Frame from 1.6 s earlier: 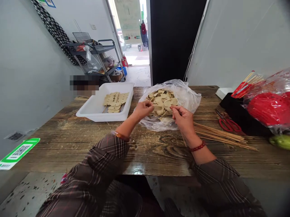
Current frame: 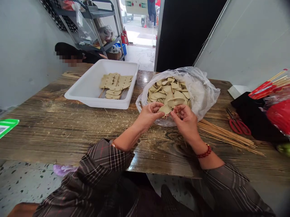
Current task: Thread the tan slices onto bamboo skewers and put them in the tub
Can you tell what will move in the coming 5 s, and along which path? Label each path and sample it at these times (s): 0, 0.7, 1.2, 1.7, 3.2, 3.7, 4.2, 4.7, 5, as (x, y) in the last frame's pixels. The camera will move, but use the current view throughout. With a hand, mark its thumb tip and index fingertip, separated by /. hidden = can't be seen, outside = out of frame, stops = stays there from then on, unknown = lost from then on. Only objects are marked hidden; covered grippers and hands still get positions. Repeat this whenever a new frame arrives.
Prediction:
bamboo skewer with tan slice: (176, 104) (178, 104) (177, 103) (164, 111) (161, 115) stops
tan oval slice: (165, 110) (158, 108) (157, 106) (154, 102) (150, 100) (153, 101) stops
left hand: (168, 114)/(164, 107) (160, 105)/(157, 106) (157, 108)/(154, 101) (153, 102)/(150, 99) (150, 101)/(146, 97) (154, 103)/(150, 98) (151, 101)/(147, 97) (152, 100)/(148, 98) (153, 101)/(149, 100)
right hand: (170, 113)/(173, 111) (175, 110)/(176, 110) (174, 111)/(175, 110) (166, 119)/(164, 118) (165, 121)/(161, 121) stops

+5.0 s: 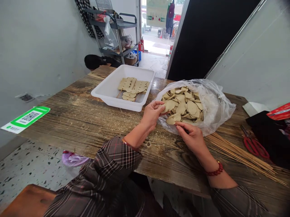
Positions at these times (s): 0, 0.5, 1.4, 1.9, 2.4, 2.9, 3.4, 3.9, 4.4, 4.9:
tan oval slice: (169, 106) (169, 107) (168, 111) (168, 113) (167, 113) (169, 112) (169, 111) (167, 108) (169, 108) (172, 111)
left hand: (168, 106)/(164, 105) (168, 108)/(166, 106) (165, 103)/(168, 105) (166, 106)/(165, 104) (166, 107)/(165, 104) (167, 107)/(164, 103) (168, 103)/(169, 107) (168, 104)/(167, 106) (170, 106)/(168, 108) (174, 109)/(172, 111)

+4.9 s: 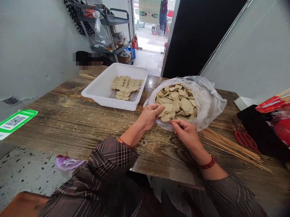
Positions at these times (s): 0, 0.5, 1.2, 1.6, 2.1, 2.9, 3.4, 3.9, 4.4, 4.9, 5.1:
bamboo skewer with tan slice: (168, 117) (174, 116) (192, 106) (192, 107) (192, 106) (177, 121) stops
tan oval slice: (165, 109) (171, 110) (192, 100) (192, 101) (191, 100) (172, 115) stops
tan oval slice: hidden hidden hidden hidden (173, 104) (161, 102) stops
left hand: (167, 107)/(165, 109) (170, 109)/(169, 107) (174, 106)/(170, 107) (174, 105)/(172, 105) (173, 103)/(172, 104) (162, 104)/(160, 101) (162, 103)/(160, 100) (162, 104)/(160, 100) (161, 104)/(161, 101) (164, 106)/(165, 104) (163, 105)/(162, 101)
right hand: (172, 123)/(168, 124) (176, 120)/(174, 124) (196, 111)/(191, 113) (195, 111)/(190, 113) (195, 111)/(190, 113) (181, 125)/(178, 128) stops

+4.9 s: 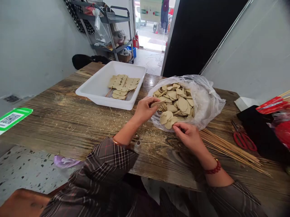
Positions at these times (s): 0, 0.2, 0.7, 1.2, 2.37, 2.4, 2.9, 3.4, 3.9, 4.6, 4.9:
bamboo skewer with tan slice: (171, 123) (172, 122) (172, 121) (172, 122) (172, 121) (172, 121) (171, 120) (166, 117) (167, 117) (171, 113) (169, 115)
tan oval slice: (166, 117) (167, 116) (167, 116) (167, 115) (167, 114) (167, 114) (167, 114) (162, 110) (163, 111) (167, 106) (166, 107)
left hand: (160, 106)/(161, 104) (159, 105)/(158, 101) (157, 102)/(156, 101) (160, 104)/(158, 103) (166, 108)/(164, 105) (166, 108)/(165, 104) (161, 100)/(165, 101) (159, 99)/(162, 97) (160, 102)/(163, 100) (169, 110)/(168, 108) (168, 110)/(165, 108)
right hand: (174, 127)/(172, 131) (175, 127)/(172, 130) (174, 126)/(172, 128) (174, 127)/(172, 127) (174, 125)/(171, 127) (174, 125)/(171, 127) (173, 125)/(171, 127) (171, 126)/(167, 126) (172, 125)/(168, 126) (175, 122)/(171, 121) (174, 123)/(170, 123)

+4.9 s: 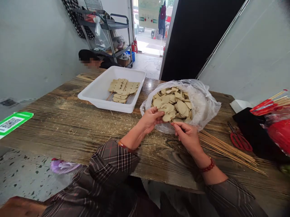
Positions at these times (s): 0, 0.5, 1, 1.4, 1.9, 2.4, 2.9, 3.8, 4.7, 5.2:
bamboo skewer with tan slice: (169, 117) (170, 116) (170, 116) (169, 116) (167, 117) (165, 118) (165, 118) (170, 119) (192, 110) (188, 110)
tan oval slice: (166, 110) (167, 110) (167, 109) (167, 109) (164, 110) (162, 111) (163, 111) (166, 112) (192, 102) (186, 103)
tan oval slice: hidden hidden hidden hidden (160, 101) (157, 103) (157, 103) (161, 104) (191, 93) (185, 94)
left hand: (168, 113)/(165, 111) (169, 112)/(167, 107) (169, 112)/(166, 107) (168, 110)/(167, 106) (162, 105)/(165, 102) (161, 104)/(162, 102) (161, 105)/(163, 103) (164, 107)/(168, 107) (162, 109)/(164, 107) (169, 112)/(171, 110)
right hand: (174, 125)/(170, 125) (174, 125)/(170, 125) (174, 125)/(169, 126) (174, 124)/(169, 125) (171, 126)/(167, 127) (169, 127)/(166, 129) (170, 128)/(165, 129) (173, 125)/(170, 127) (195, 115)/(190, 115) (190, 115)/(185, 116)

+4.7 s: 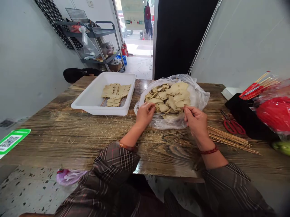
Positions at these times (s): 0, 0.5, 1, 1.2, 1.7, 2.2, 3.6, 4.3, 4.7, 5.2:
bamboo skewer with tan slice: (183, 104) (178, 105) (179, 105) (179, 105) (179, 106) (175, 109) (168, 122) stops
tan oval slice: (181, 96) (176, 98) (177, 99) (177, 98) (176, 99) (171, 101) (163, 116) stops
tan oval slice: (179, 88) (174, 90) (174, 91) (175, 90) (174, 91) (167, 94) (156, 111) stops
tan oval slice: hidden hidden hidden (163, 108) (163, 107) (149, 102) (145, 99) (146, 100) stops
left hand: (155, 107)/(157, 106) (163, 109)/(164, 107) (159, 109)/(161, 109) (162, 111)/(163, 109) (161, 109)/(162, 110) (146, 101)/(143, 102) (144, 99)/(143, 97) (146, 100)/(143, 99) stops
right hand: (185, 108)/(181, 109) (181, 109)/(177, 111) (181, 110)/(178, 110) (181, 110)/(178, 111) (181, 110)/(178, 110) (177, 115)/(175, 115) (172, 127)/(170, 128) stops

